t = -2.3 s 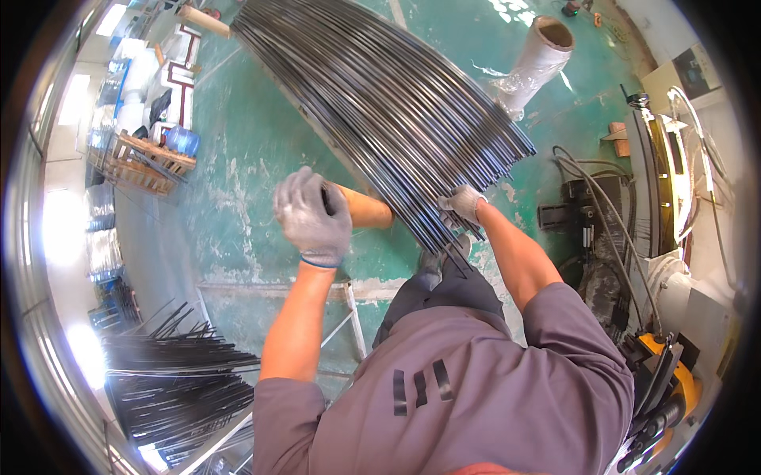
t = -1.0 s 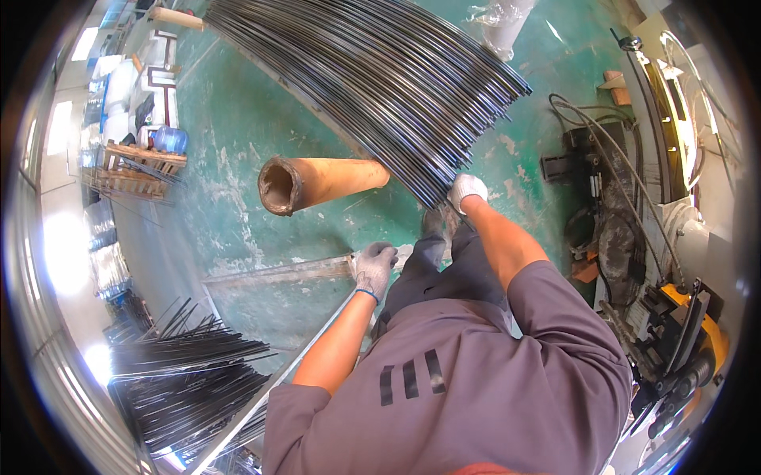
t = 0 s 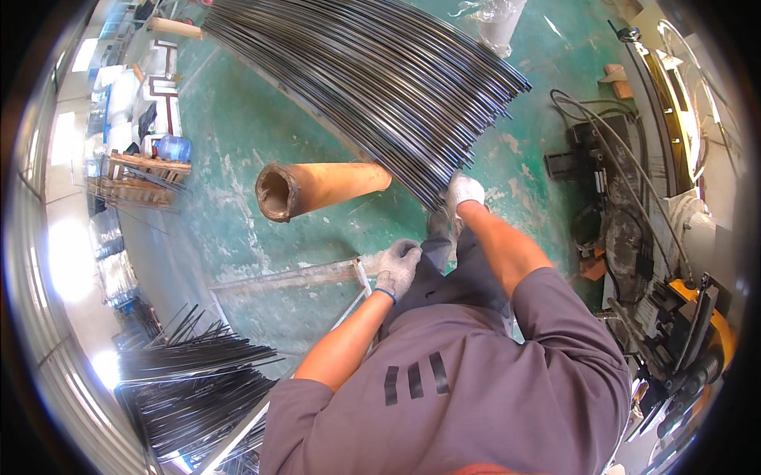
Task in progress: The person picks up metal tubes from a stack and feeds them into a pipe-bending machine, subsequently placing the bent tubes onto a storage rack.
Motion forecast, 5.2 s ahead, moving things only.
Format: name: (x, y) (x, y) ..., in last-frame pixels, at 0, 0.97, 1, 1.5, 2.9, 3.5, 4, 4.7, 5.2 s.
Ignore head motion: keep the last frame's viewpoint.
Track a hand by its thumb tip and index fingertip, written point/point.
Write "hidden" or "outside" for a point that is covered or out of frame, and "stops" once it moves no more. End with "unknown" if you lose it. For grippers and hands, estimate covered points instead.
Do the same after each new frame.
bundle of dark metal tubes: hidden (442, 192) (446, 203) (543, 300) (687, 328) (686, 321) (694, 343) (712, 357) (713, 306)
left hand: (416, 251)/(416, 250) (389, 148)/(409, 155) (382, 142)/(406, 147) (501, 174)/(508, 182) (708, 159)/(706, 173) (719, 195)/(715, 202) (707, 141)/(706, 148) (715, 177)/(714, 184) (720, 210)/(716, 221)
right hand: (454, 192)/(457, 183) (564, 367)/(573, 360) (566, 380)/(575, 373) (581, 387)/(582, 384) (668, 371)/(670, 367) (662, 341)/(660, 337) (669, 371)/(665, 361) (631, 373)/(628, 367) (627, 348)/(624, 344)

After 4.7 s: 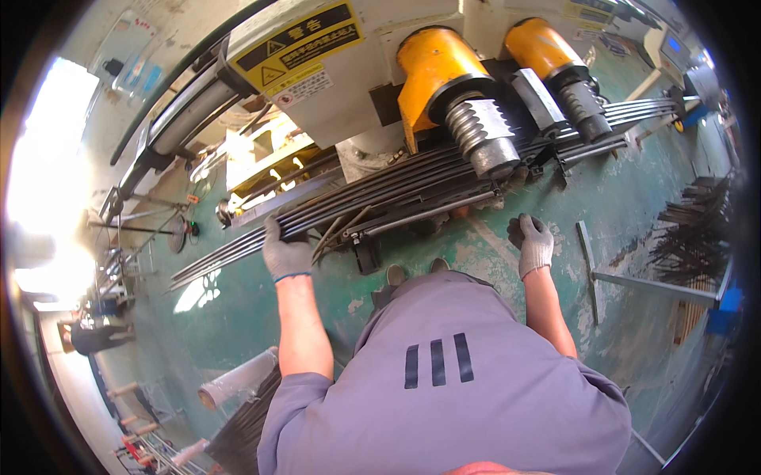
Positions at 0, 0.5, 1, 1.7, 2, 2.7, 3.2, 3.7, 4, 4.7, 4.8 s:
bundle of dark metal tubes: (428, 172) (376, 191) (213, 266) (199, 272) (215, 255) (438, 163) (438, 163) (438, 163) (438, 163) (527, 138) (535, 138)
left hand: (266, 220)/(274, 212) (283, 224)/(301, 207) (173, 288)/(179, 276) (177, 284)/(183, 271) (179, 284)/(188, 274) (298, 269)/(295, 255) (343, 234)/(341, 226) (344, 242)/(351, 232) (282, 229)/(296, 222) (131, 197)/(143, 150) (96, 183)/(123, 122)
right hand: (525, 214)/(520, 215) (501, 217)/(499, 218) (508, 283)/(508, 287) (485, 280)/(485, 284) (476, 283)/(479, 286) (497, 257)/(501, 260) (499, 240)/(502, 242) (512, 284)/(514, 286) (529, 187)/(536, 179) (548, 131)/(543, 124) (547, 125)/(543, 116)

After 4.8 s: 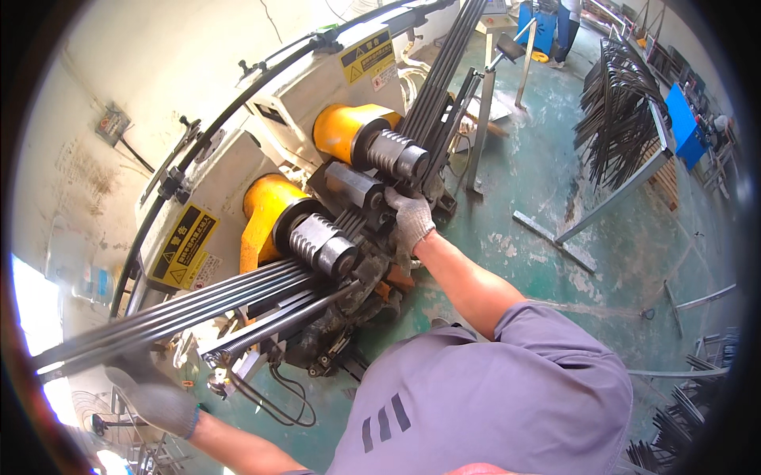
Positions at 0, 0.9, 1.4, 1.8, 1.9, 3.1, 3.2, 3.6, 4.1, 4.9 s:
bundle of dark metal tubes: (351, 222) (358, 221) (356, 223) (356, 223) (355, 224) (363, 226) (364, 227) (361, 229) (412, 215) (679, 173)
left hand: (108, 371)/(107, 335) (219, 102)/(205, 96) (213, 105)/(201, 97) (213, 102)/(202, 94) (210, 103)/(200, 95) (202, 153)/(194, 139) (201, 156)/(192, 140) (193, 171)/(183, 153) (186, 188)/(183, 188) (577, 245)/(578, 243)
right hand: (386, 187)/(382, 181) (376, 177)/(374, 171) (375, 178)/(376, 168) (374, 179)/(379, 166) (372, 181)/(377, 167) (375, 189)/(372, 185) (375, 191)/(372, 186) (370, 196)/(367, 188) (390, 191)/(387, 186) (671, 147)/(674, 145)

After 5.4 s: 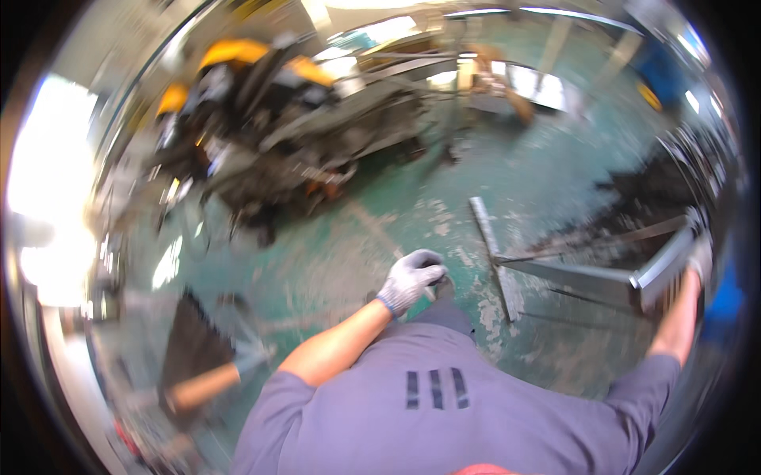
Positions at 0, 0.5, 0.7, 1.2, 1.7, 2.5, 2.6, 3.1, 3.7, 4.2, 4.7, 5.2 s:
bundle of dark metal tubes: hidden hidden hidden hidden hidden hidden hidden (189, 344) (198, 311) (186, 232) (185, 185) (206, 156)
left hand: (439, 268)/(440, 262) (297, 312)/(300, 308) (220, 351)/(219, 348) (173, 397)/(177, 402) (173, 395)/(175, 398) (174, 396)/(174, 398) (172, 393)/(171, 394) (191, 349)/(196, 346) (163, 333)/(164, 332) (137, 251)/(139, 246) (134, 228)/(135, 222) (158, 193)/(159, 190)
right hand: (678, 217)/(682, 220) (442, 298)/(452, 294) (367, 260)/(370, 250) (233, 303)/(228, 292) (209, 334)/(198, 318) (208, 335)/(211, 324) (207, 331)/(209, 323) (212, 304)/(216, 293) (281, 228)/(282, 228) (259, 193)/(260, 189) (244, 138)/(247, 141) (251, 156)/(257, 139)

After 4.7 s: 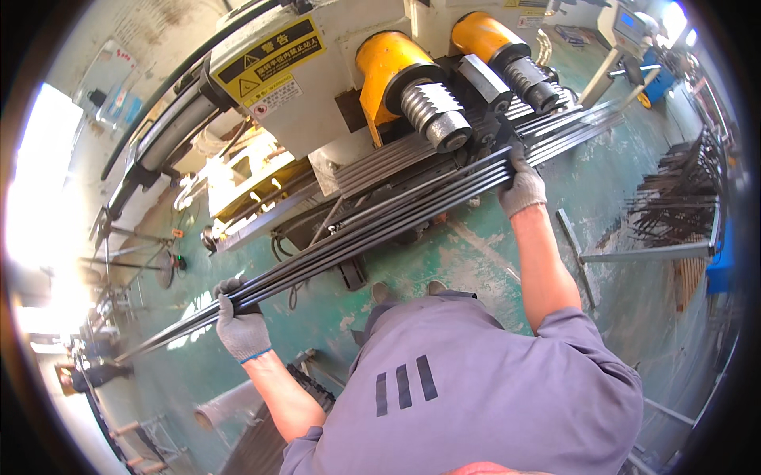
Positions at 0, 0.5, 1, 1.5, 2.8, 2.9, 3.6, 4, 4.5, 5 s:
bundle of dark metal tubes: (416, 204) (396, 160) (399, 156) (397, 158) (398, 160) (401, 162) (245, 225) (214, 247) (289, 197) (396, 148)
left hand: (222, 297)/(222, 285) (265, 226)/(266, 219) (232, 232)/(244, 224) (246, 223)/(256, 218) (264, 222)/(273, 210) (269, 218)/(278, 207) (198, 281)/(204, 266) (165, 299)/(173, 288) (163, 309)/(171, 292) (311, 268)/(304, 261)
right hand: (517, 145)/(512, 148) (464, 168)/(466, 147) (464, 156)/(463, 151) (456, 140)/(461, 141) (475, 142)/(469, 148) (477, 144)/(472, 150) (494, 214)/(492, 222) (507, 276)/(501, 285) (461, 255)/(463, 258) (487, 222)/(489, 228)

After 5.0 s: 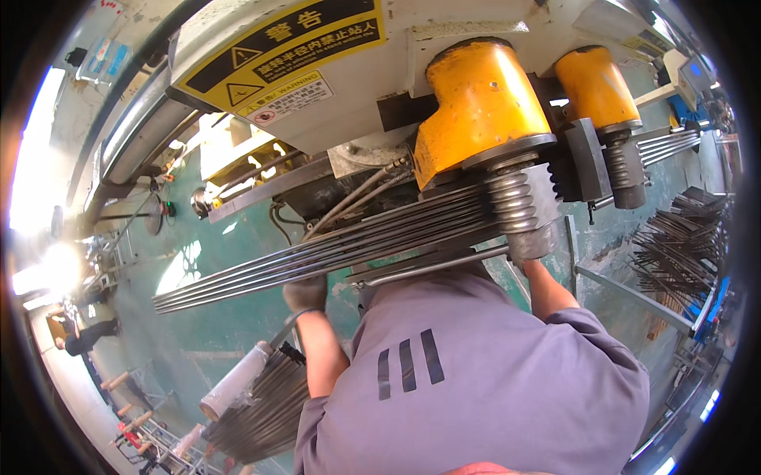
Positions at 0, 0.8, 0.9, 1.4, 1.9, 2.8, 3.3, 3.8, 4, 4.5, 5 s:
bundle of dark metal tubes: (452, 214) (452, 214) (452, 214) (537, 179) (557, 189) (564, 193) (556, 187) (579, 209) (579, 209) (580, 224) (576, 214)
left hand: (318, 265)/(310, 256) (288, 258)/(305, 230) (277, 246)/(286, 224) (248, 270)/(263, 242) (99, 234)/(123, 170) unknown
right hand: (506, 237)/(506, 242) (512, 276)/(509, 279) (518, 271)/(513, 272) (571, 204)/(571, 193) (571, 161)/(551, 148) (575, 141)/(577, 125) (571, 139)/(578, 123) (577, 148)/(581, 131) (574, 142)/(576, 126) (568, 152)/(563, 141) (554, 150)/(549, 138)

